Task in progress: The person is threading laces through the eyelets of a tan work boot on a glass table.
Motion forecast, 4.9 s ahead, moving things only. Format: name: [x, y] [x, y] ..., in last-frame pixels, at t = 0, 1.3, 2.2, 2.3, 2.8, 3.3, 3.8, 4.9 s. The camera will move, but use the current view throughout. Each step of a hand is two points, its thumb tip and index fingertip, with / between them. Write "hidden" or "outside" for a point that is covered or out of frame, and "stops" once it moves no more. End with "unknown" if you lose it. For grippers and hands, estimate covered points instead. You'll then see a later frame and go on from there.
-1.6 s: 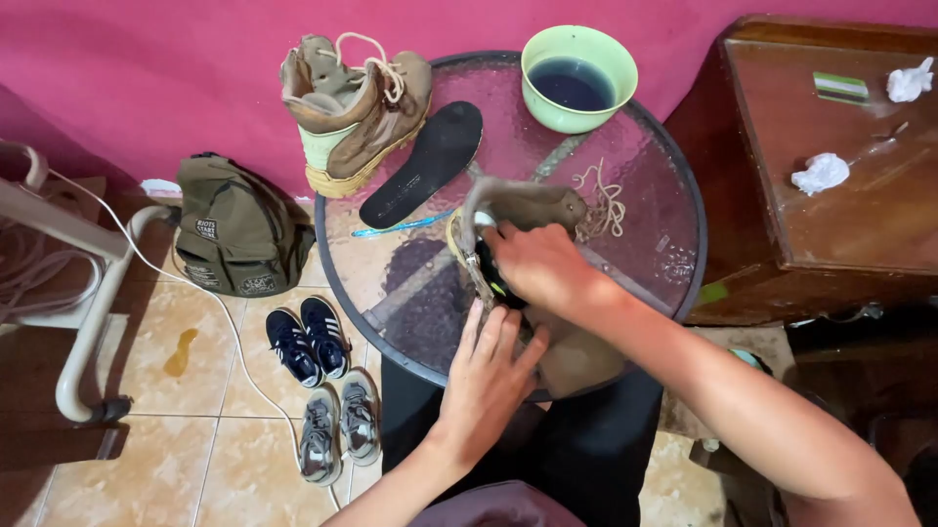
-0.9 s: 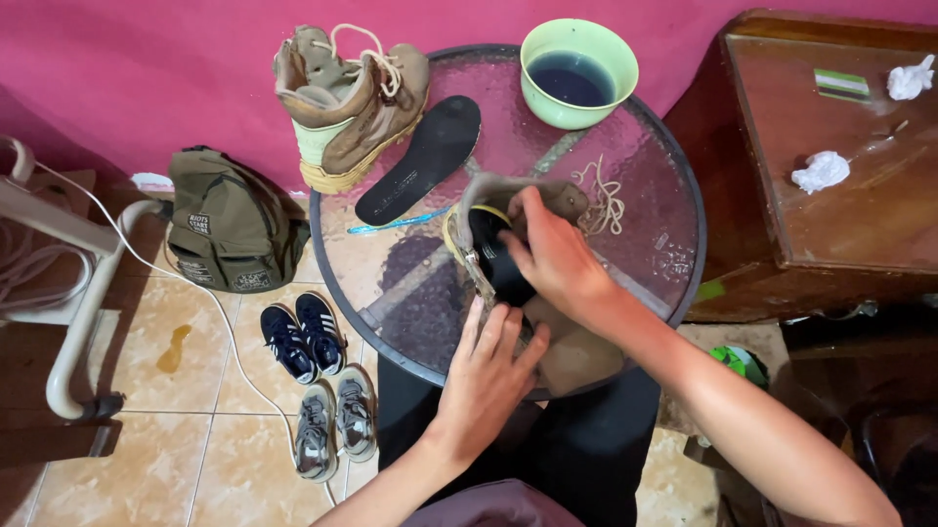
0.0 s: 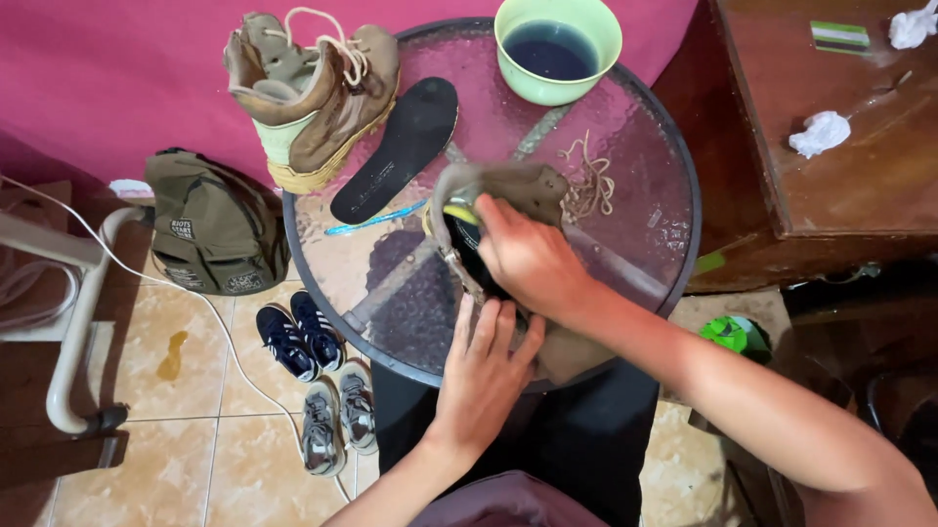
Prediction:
black insole with yellow-green underside: [472, 249] [482, 242] [491, 246] stops
left hand: [535, 364]/[539, 315] [517, 350]/[535, 315] [519, 350]/[540, 317] [518, 348]/[542, 317] [524, 349]/[544, 315] [527, 355]/[542, 317] [522, 350]/[544, 314] [527, 356]/[544, 317]
right hand: [491, 238]/[486, 222] [462, 222]/[488, 224] [507, 223]/[508, 239] [501, 214]/[501, 231] [498, 265]/[476, 254] [487, 255]/[489, 263] [511, 270]/[505, 265] [521, 284]/[503, 275]

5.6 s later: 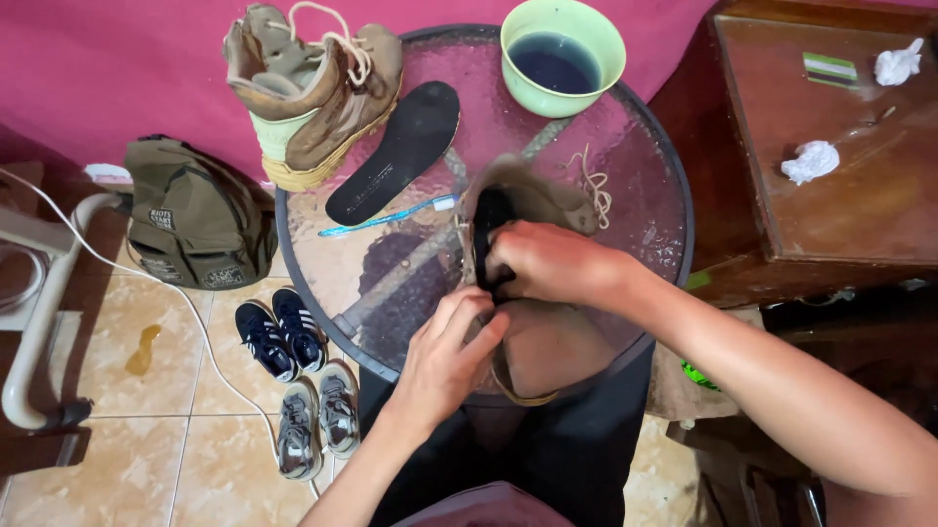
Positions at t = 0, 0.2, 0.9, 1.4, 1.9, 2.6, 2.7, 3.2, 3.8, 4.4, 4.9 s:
unlaced tan work boot: [525, 285] [525, 287] [526, 287] [522, 289] [520, 287] [519, 289] [519, 292] [517, 290] [514, 288] [507, 295] [513, 303]
black insole with yellow-green underside: [494, 234] [498, 234] [501, 229] [501, 231] [502, 227] [511, 225] [512, 226] [512, 225] [513, 224] [516, 230] [514, 240]
left hand: [492, 331]/[503, 320] [490, 326]/[502, 314] [484, 308]/[495, 297] [484, 303]/[496, 295] [485, 303]/[492, 294] [482, 300]/[489, 292] [481, 298]/[488, 290] [474, 297]/[486, 287] [470, 295]/[483, 280] [467, 290]/[479, 277] [478, 333]/[483, 316]
right hand: [491, 298]/[494, 284] [495, 301]/[498, 297] [502, 300]/[506, 292] [513, 308]/[519, 293] [515, 301]/[502, 292] [508, 307]/[515, 294] [504, 301]/[500, 286] [505, 300]/[516, 288] [505, 300]/[517, 297] [507, 291]/[493, 292] [497, 321]/[492, 313]

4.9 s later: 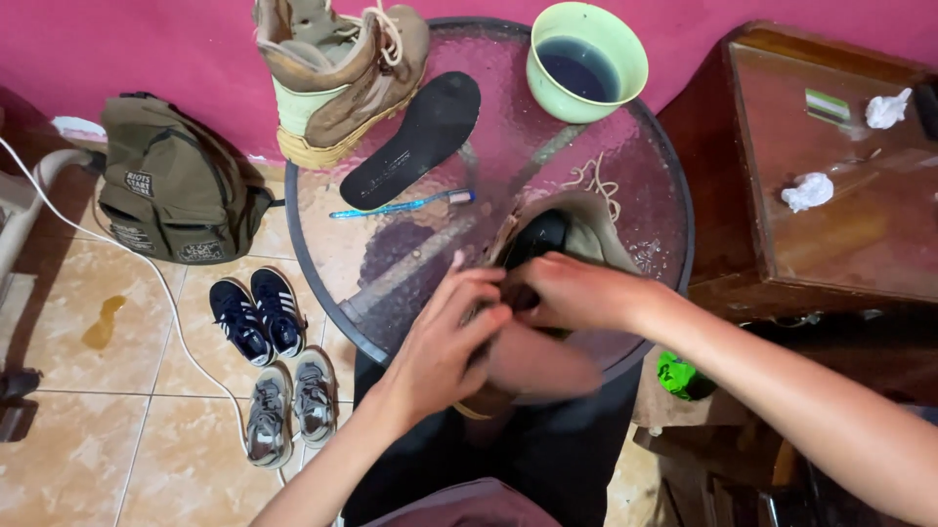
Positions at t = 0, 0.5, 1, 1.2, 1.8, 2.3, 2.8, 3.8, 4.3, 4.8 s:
unlaced tan work boot: [535, 305] [538, 313] [538, 322] [542, 322] [546, 328] [543, 313] [550, 323] [552, 326] [554, 337] [555, 329]
black insole with yellow-green underside: [538, 242] [535, 243] [543, 247] [544, 248] [549, 295] [542, 295] [551, 302] [559, 305] stops
left hand: [502, 332]/[509, 315] [516, 418]/[502, 372] [520, 418]/[501, 369] [522, 420]/[501, 370] [514, 428]/[484, 347] [491, 410]/[494, 323] [485, 405]/[495, 327] [479, 380]/[492, 292] [481, 391]/[496, 313] [477, 390]/[489, 309]
right hand: [515, 321]/[508, 312] [523, 311]/[492, 308] [530, 314]/[524, 316] [531, 313]/[526, 310] [590, 289]/[552, 265] [581, 284]/[538, 269] [596, 277]/[592, 304] [589, 322]/[560, 313] [592, 355]/[576, 341] [578, 322]/[564, 318]

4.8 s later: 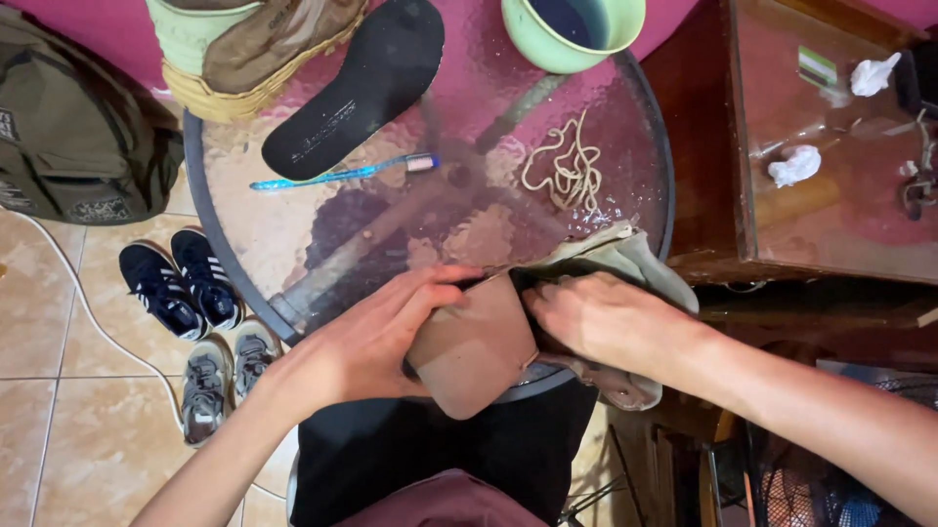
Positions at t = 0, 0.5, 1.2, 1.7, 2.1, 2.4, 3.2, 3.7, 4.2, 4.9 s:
unlaced tan work boot: [535, 325] [539, 327] [545, 335] [536, 333] [537, 332] [541, 330] [539, 328] [535, 330] [547, 335] [571, 375]
black insole with yellow-green underside: [539, 300] [549, 305] [556, 310] [554, 309] [554, 313] [554, 314] [554, 326] [540, 300] [550, 313] hidden
left hand: [446, 398]/[462, 309] [463, 391]/[474, 295] [459, 348]/[478, 323] [447, 342]/[483, 316] [447, 339]/[488, 319] [449, 340]/[491, 319] [459, 364]/[466, 278] [477, 372]/[459, 282] [441, 382]/[480, 311] [501, 410]/[547, 440]
right hand: [558, 311]/[542, 307] [575, 342]/[559, 325] [581, 315]/[580, 272] [616, 310]/[587, 298] [558, 307]/[572, 289] [558, 308]/[554, 245] [523, 315]/[498, 314] [543, 336]/[539, 303] [551, 316]/[551, 289] [577, 375]/[568, 424]

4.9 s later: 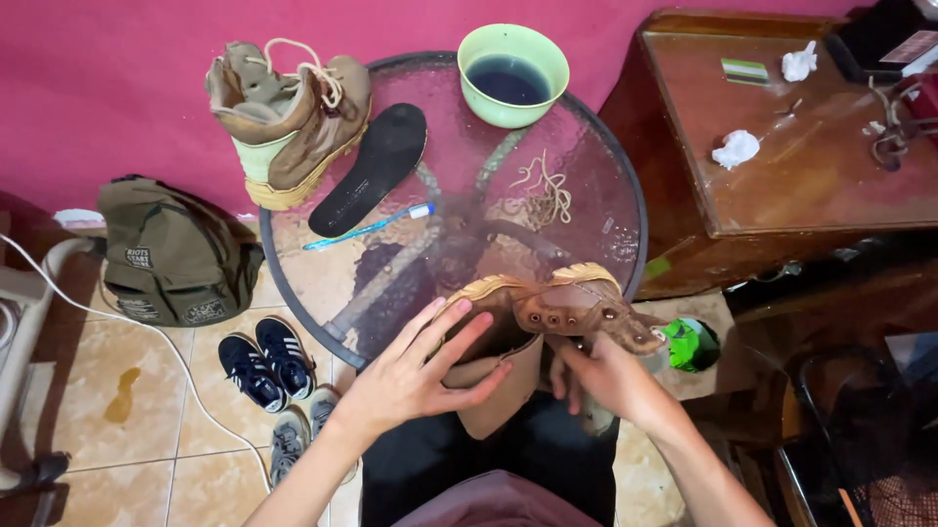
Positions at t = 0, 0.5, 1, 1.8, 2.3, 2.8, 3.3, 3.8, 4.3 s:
unlaced tan work boot: [539, 329] [531, 335] [527, 339] [527, 345] [528, 344] [525, 323] [527, 328] [530, 338] [520, 301]
left hand: [484, 357]/[511, 362] [484, 377]/[491, 390] [471, 375]/[482, 393] [469, 367]/[482, 383] [478, 381]/[469, 328] [469, 360]/[474, 307] [469, 365]/[474, 337] [466, 373]/[481, 354] [454, 352]/[470, 332]
right hand: [556, 338]/[558, 380] [541, 341]/[546, 389] [539, 347]/[547, 397] [540, 358]/[555, 414] [535, 340]/[561, 403] [534, 330]/[546, 362] [539, 332]/[546, 337] [546, 336]/[546, 312] [546, 334]/[564, 325]

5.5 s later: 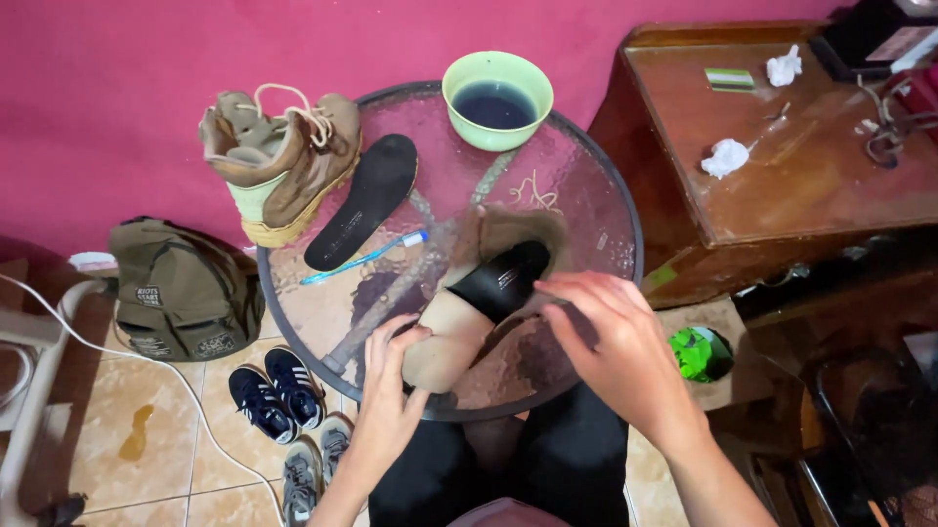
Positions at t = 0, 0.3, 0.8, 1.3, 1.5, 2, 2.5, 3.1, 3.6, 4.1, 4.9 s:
unlaced tan work boot: [491, 300] [483, 300] [481, 302] [482, 304] [483, 305] [495, 295] [491, 291] [491, 291] [493, 293] [494, 279] [491, 280]
loose beige shoelace: [533, 195] [533, 195] [533, 195] [533, 195] [533, 195] [533, 195] [533, 195] [533, 195] [550, 243] [545, 262] [552, 259]
left hand: [419, 383]/[429, 337] [462, 311]/[451, 286] [474, 269]/[517, 217] [450, 281]/[440, 246] [455, 276]/[462, 236] [436, 275]/[449, 237] [425, 299]/[421, 267] [447, 314]/[448, 297] [476, 340]/[479, 308] [467, 327]/[468, 305] [315, 165]/[282, 141]
right hand: [546, 311]/[539, 291] [542, 319]/[536, 307] [537, 319]/[546, 278] [514, 294]/[544, 259] [490, 314]/[524, 269] [520, 301]/[540, 259] [559, 270]/[568, 242] [563, 236]/[568, 232] [563, 246]/[569, 215] [546, 250]/[549, 241] [550, 248]/[550, 243]

